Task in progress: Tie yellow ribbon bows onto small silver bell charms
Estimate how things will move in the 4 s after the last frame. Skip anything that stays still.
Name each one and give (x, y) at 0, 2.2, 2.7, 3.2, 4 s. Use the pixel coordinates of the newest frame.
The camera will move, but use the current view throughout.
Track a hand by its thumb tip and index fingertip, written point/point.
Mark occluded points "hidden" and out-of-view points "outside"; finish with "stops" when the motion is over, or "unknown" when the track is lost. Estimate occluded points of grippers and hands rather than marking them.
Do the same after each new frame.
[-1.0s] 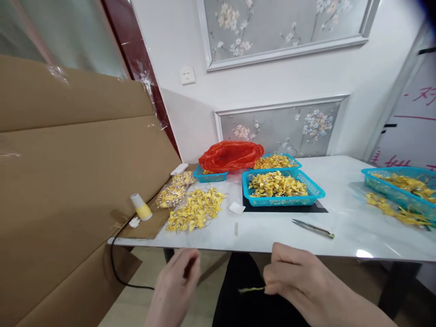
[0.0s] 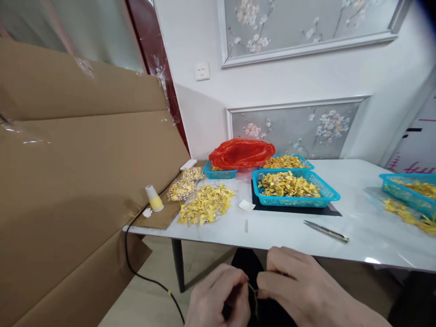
yellow thread spool on white cone: (155, 199) hidden hidden (165, 279) (283, 254)
right hand: (264, 280)/(266, 297) (152, 226)/(156, 221) (154, 232)/(158, 225) (185, 289)/(177, 276) unknown

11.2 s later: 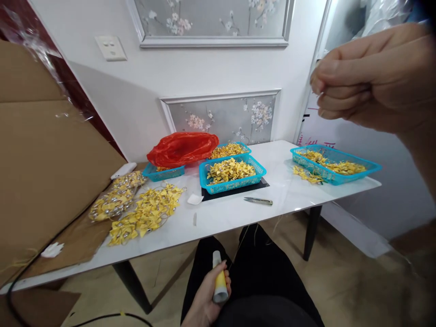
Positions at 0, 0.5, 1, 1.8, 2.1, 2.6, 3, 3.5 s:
yellow thread spool on white cone: (219, 277) (217, 280) (207, 274) (187, 267) (183, 270) (191, 271) (192, 270) (172, 267)
metal thread snips: (259, 201) (259, 201) (259, 201) (256, 214) (228, 254) (220, 259) (220, 257) (273, 188)
long yellow thread strand: (258, 232) (247, 240) (261, 250) hidden hidden (255, 239) (252, 241) hidden
left hand: (225, 261)/(228, 263) (221, 262)/(224, 268) (217, 248)/(218, 260) (183, 237)/(199, 231) (178, 243)/(196, 232) (181, 250)/(201, 235) (184, 251)/(202, 235) (165, 246)/(186, 235)

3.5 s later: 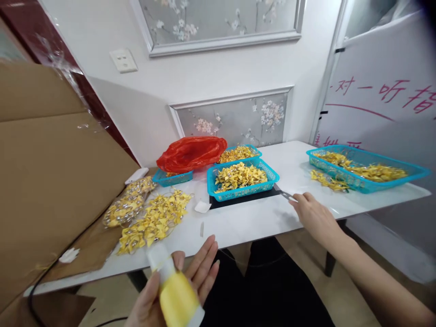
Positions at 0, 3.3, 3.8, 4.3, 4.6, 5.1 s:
yellow thread spool on white cone: (176, 291) (93, 234) stops
metal thread snips: (289, 196) (301, 201) stops
long yellow thread strand: hidden (334, 266) (293, 236) (295, 246) (296, 251) (239, 278)
left hand: (168, 266)/(188, 259) (285, 255)/(284, 261) (271, 272)/(270, 271) (295, 259)/(293, 252) (288, 265)/(286, 272) (234, 277)/(233, 301)

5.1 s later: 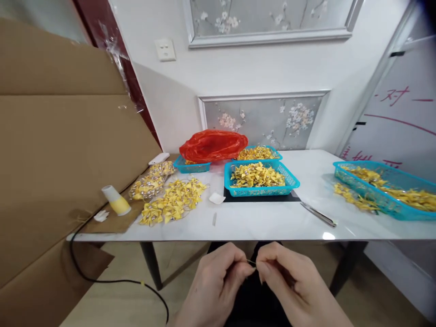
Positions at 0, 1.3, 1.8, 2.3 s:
long yellow thread strand: (252, 263) (250, 250) (284, 266) (238, 266)
left hand: (246, 261)/(243, 281) (179, 218)/(169, 238) (176, 217)/(169, 236) (241, 252)/(231, 279)
right hand: (259, 261)/(261, 282) (326, 256)/(317, 263) unknown

